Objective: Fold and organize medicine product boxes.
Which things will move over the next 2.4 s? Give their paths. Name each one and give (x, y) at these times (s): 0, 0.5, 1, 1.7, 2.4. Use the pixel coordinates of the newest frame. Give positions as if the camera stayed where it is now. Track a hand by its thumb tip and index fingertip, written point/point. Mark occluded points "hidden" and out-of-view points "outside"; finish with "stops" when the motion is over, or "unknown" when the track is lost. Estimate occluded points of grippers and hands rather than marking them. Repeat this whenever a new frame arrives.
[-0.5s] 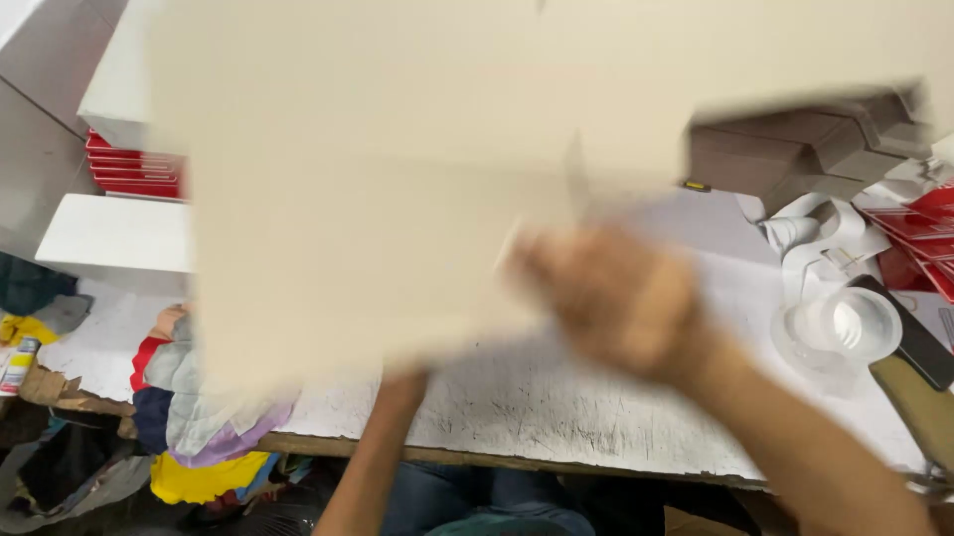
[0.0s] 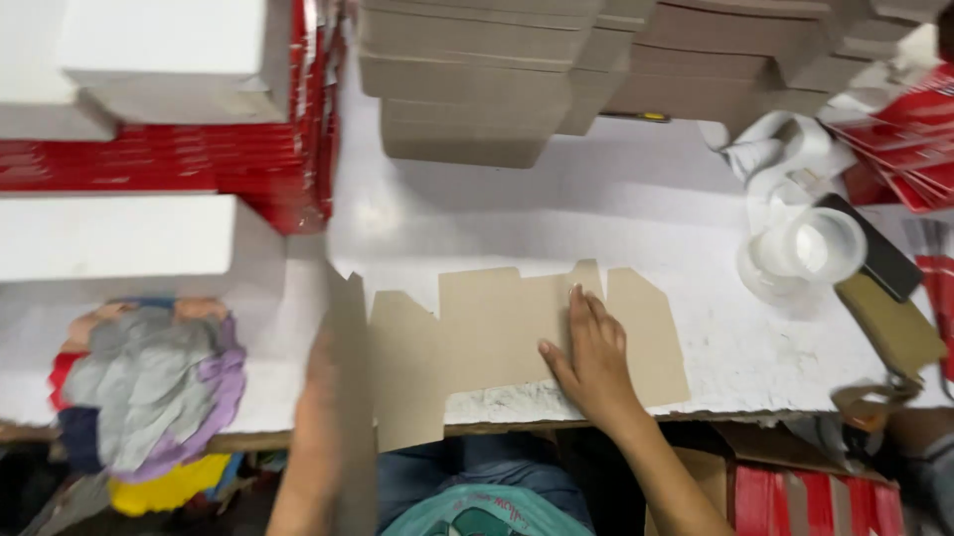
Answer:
red Pyristat flat carton: (470, 342) (503, 382) stops
left hand: (387, 389)/(364, 333) (456, 385)/(425, 333) (456, 384)/(425, 332) (459, 385)/(427, 335) (483, 502)/(459, 404)
right hand: (543, 345)/(577, 286) (678, 335)/(727, 290) (782, 266)/(926, 239) (746, 250)/(782, 248) (761, 282)/(799, 253)

